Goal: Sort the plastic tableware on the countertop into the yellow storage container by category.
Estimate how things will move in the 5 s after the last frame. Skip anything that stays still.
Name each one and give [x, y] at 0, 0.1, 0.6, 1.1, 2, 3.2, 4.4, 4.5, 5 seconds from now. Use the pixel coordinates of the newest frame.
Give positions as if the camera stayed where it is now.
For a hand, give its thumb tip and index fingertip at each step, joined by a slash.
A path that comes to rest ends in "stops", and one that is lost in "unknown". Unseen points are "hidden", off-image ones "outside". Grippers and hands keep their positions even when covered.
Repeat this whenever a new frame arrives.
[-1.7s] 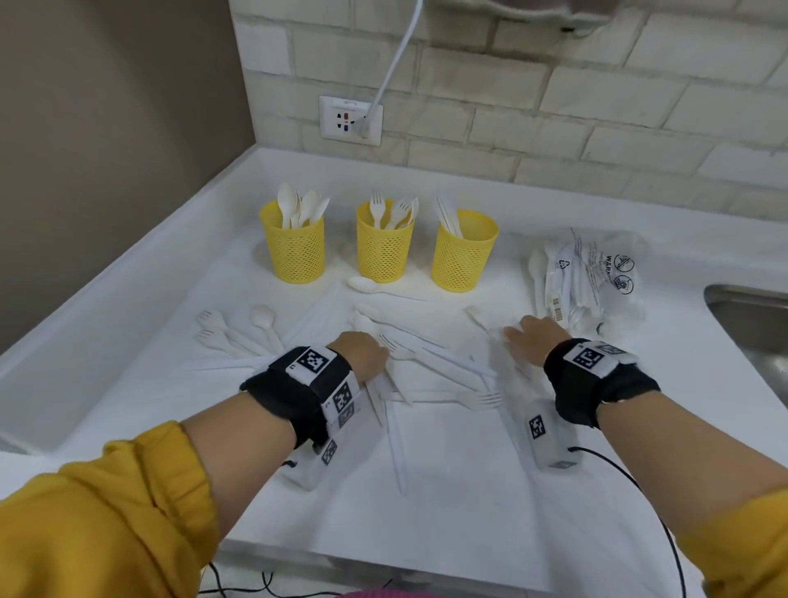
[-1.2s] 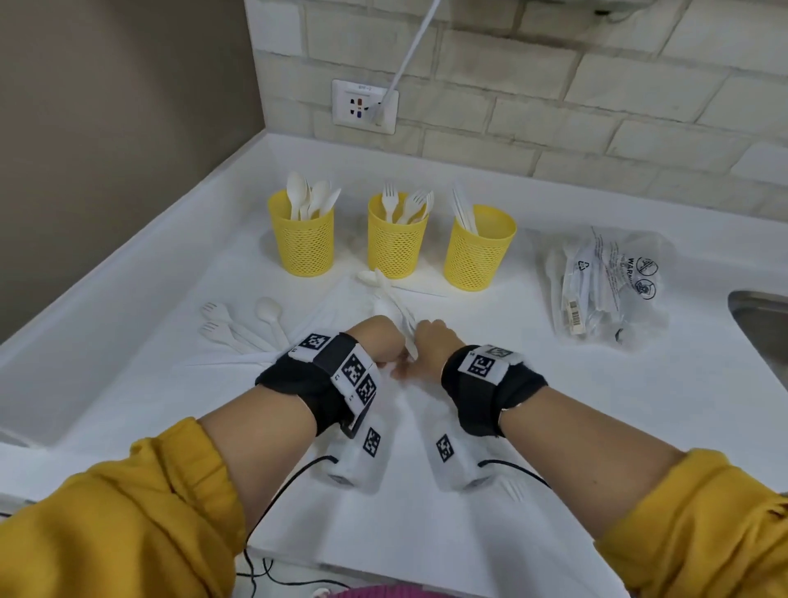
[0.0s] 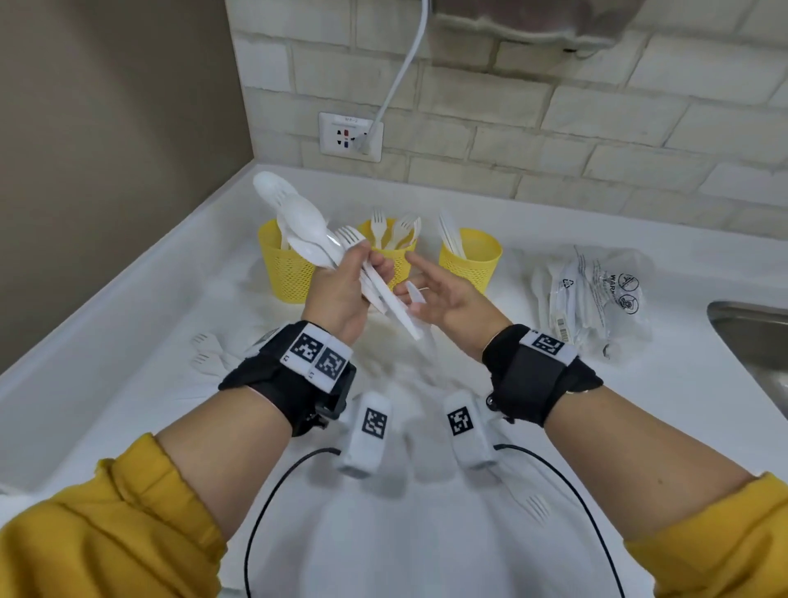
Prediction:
bunch of white plastic spoons and mixed cutlery: [335, 253] [335, 251] [410, 270] [417, 263] [392, 228] [373, 215] [379, 230] stops
few white plastic knives: hidden hidden [449, 298] [500, 250] [448, 280] [459, 286] [530, 154] [500, 179] [489, 215]
left hand: [367, 242]/[376, 254] [367, 246]/[370, 258] [442, 284]/[461, 285] [445, 280]/[458, 296] [432, 238]/[429, 256] [398, 196]/[404, 210] [407, 234]/[418, 241] [402, 243]/[420, 252] [394, 219]/[420, 260]
right hand: [406, 307]/[407, 255] [419, 314]/[410, 266] [459, 241]/[468, 200] [514, 213]/[494, 220] [427, 315]/[419, 287] [426, 297]/[434, 306] [509, 156]/[502, 161] [481, 190]/[478, 189] [401, 235]/[403, 251]

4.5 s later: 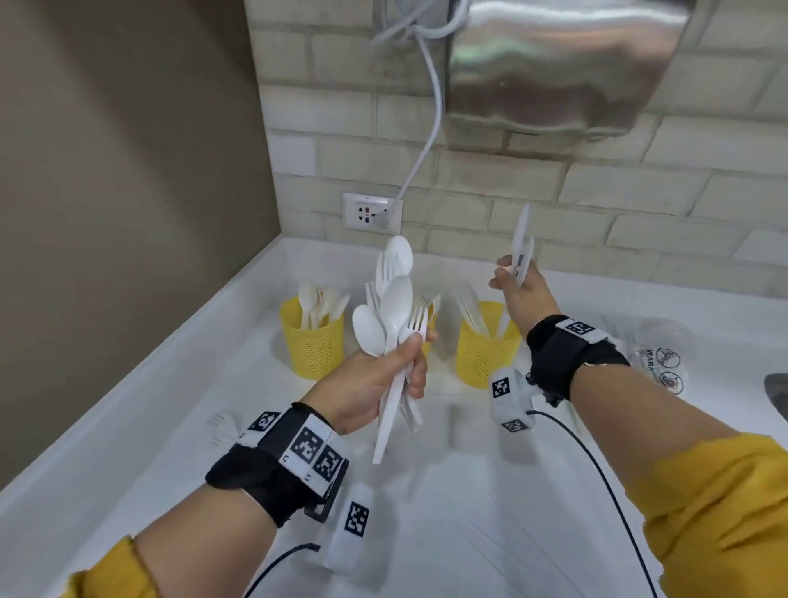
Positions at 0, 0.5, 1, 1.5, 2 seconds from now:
bunch of white plastic spoons and mixed cutlery: [394, 335] [397, 334] [396, 317] [389, 342] [320, 323]
few white plastic knives: [517, 261] [511, 312] stops
few white plastic forks: hidden [402, 378] [456, 300] [439, 334] [442, 249]
left hand: [417, 336]/[437, 342] [409, 313]/[436, 352] [420, 349]/[427, 350] [419, 364]/[407, 392] [340, 314]/[339, 347]
right hand: [498, 269]/[495, 268] [417, 324]/[419, 340] [413, 277]/[417, 269] [397, 328]/[397, 334] [461, 218]/[455, 218]

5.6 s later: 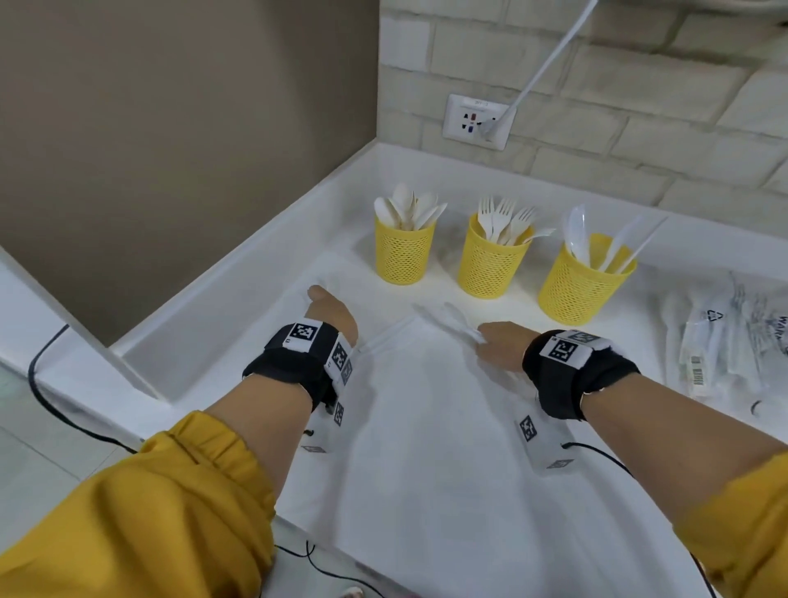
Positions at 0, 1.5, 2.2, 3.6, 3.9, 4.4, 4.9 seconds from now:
bunch of white plastic forks and spoons: [314, 296] [398, 198] [444, 228] [475, 196] [471, 192] [459, 206] [479, 211]
bunch of white plastic cutlery, mostly knives: [456, 324] [470, 245] [534, 214] [516, 231] [510, 232] [539, 206] [557, 189]
left hand: [345, 329]/[308, 308] [425, 184]/[411, 213] [479, 241]/[488, 249] [491, 221]/[507, 233] [488, 218]/[506, 218] [476, 229]/[495, 209] [509, 228]/[523, 242]
right hand: [480, 346]/[487, 352] [450, 253]/[441, 245] [504, 212]/[493, 196] [498, 268]/[489, 272] [480, 290]/[480, 275] [522, 242]/[514, 236] [527, 207]/[528, 230]

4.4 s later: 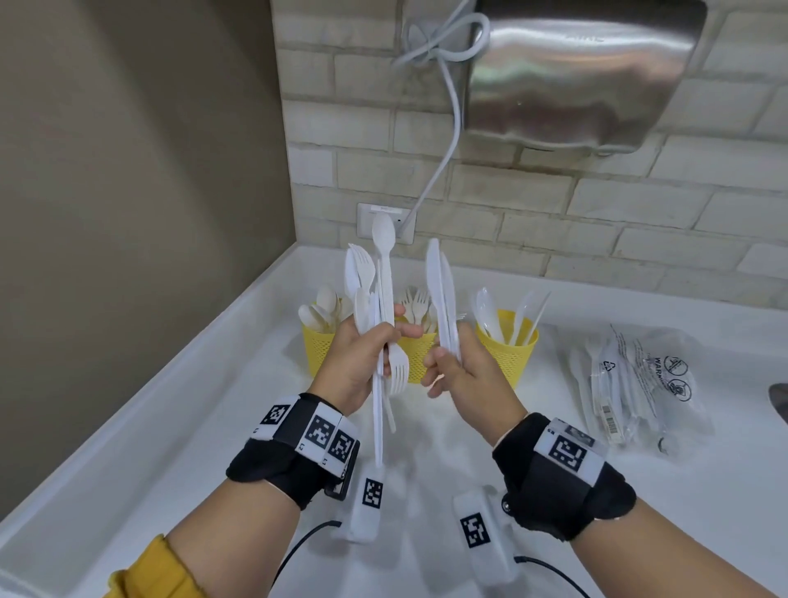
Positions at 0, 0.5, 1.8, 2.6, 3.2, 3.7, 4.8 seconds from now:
bunch of white plastic forks and spoons: [376, 314] [393, 319] [384, 317] [396, 311] [391, 311] [393, 314] [405, 334]
bunch of white plastic cutlery, mostly knives: [443, 308] [455, 294] [410, 323] [475, 298] [429, 267] [568, 194] [497, 315]
left hand: [394, 333]/[407, 314] [422, 330]/[436, 342] [408, 321]/[423, 316] [415, 327]/[417, 335] [402, 350]/[404, 338] [401, 340]/[399, 335] [424, 323]/[435, 332]
right hand: [436, 340]/[427, 338] [434, 310]/[438, 332] [411, 346]/[408, 363] [460, 318]/[464, 319] [413, 299]/[426, 325] [554, 205]/[550, 225] [472, 274]/[463, 267]

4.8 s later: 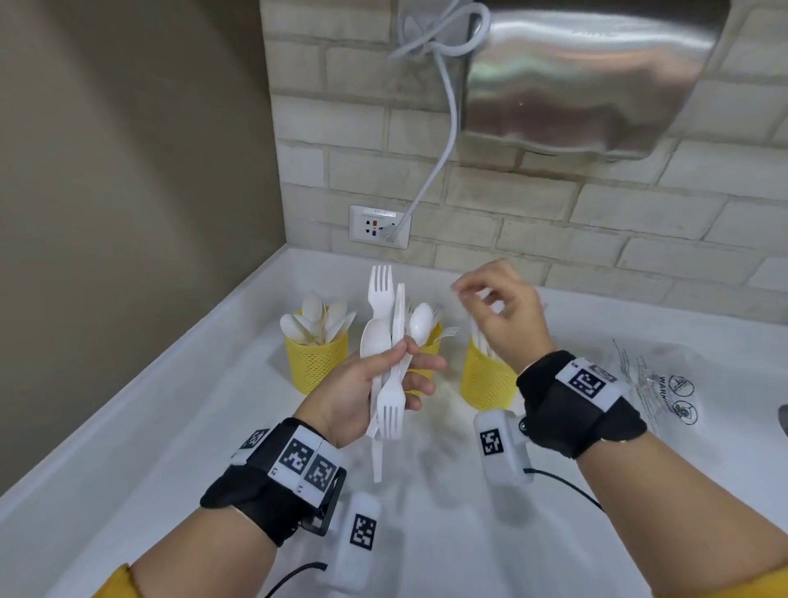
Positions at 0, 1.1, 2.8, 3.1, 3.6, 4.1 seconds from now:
bunch of white plastic forks and spoons: [389, 355] [375, 398] hidden hidden hidden hidden
pair of white plastic forks: hidden [439, 307] [410, 321] stops
left hand: [410, 343]/[421, 353] [411, 377]/[421, 394] unknown
right hand: [465, 289]/[454, 281] [388, 328]/[390, 354] unknown

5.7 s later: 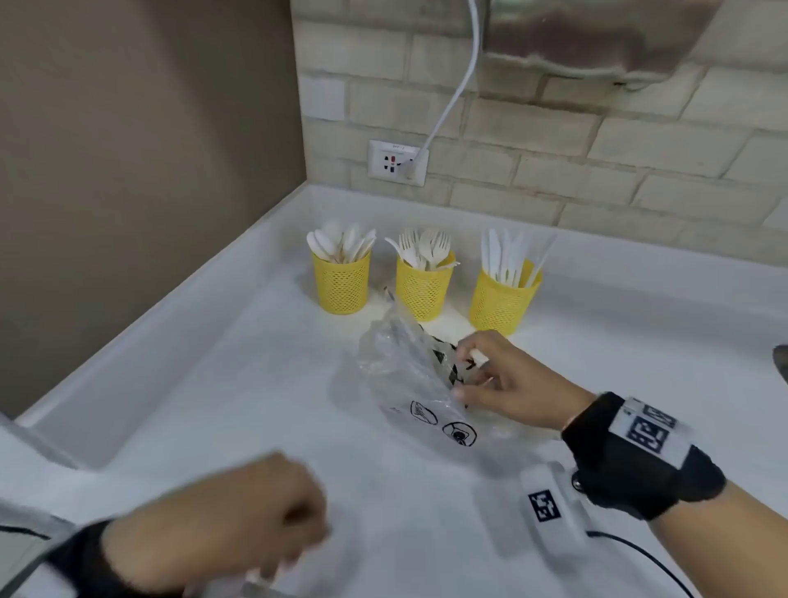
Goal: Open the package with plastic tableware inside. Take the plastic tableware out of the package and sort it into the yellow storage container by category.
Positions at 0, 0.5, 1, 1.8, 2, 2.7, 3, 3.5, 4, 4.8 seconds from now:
clear plastic zip bag of cutlery: hidden [434, 367] [433, 350] [461, 363] [461, 359] [457, 396] [449, 398] [450, 386] [441, 397] [452, 393]
handful of white plastic utensils: hidden hidden hidden hidden hidden hidden hidden hidden [435, 377] [451, 310]

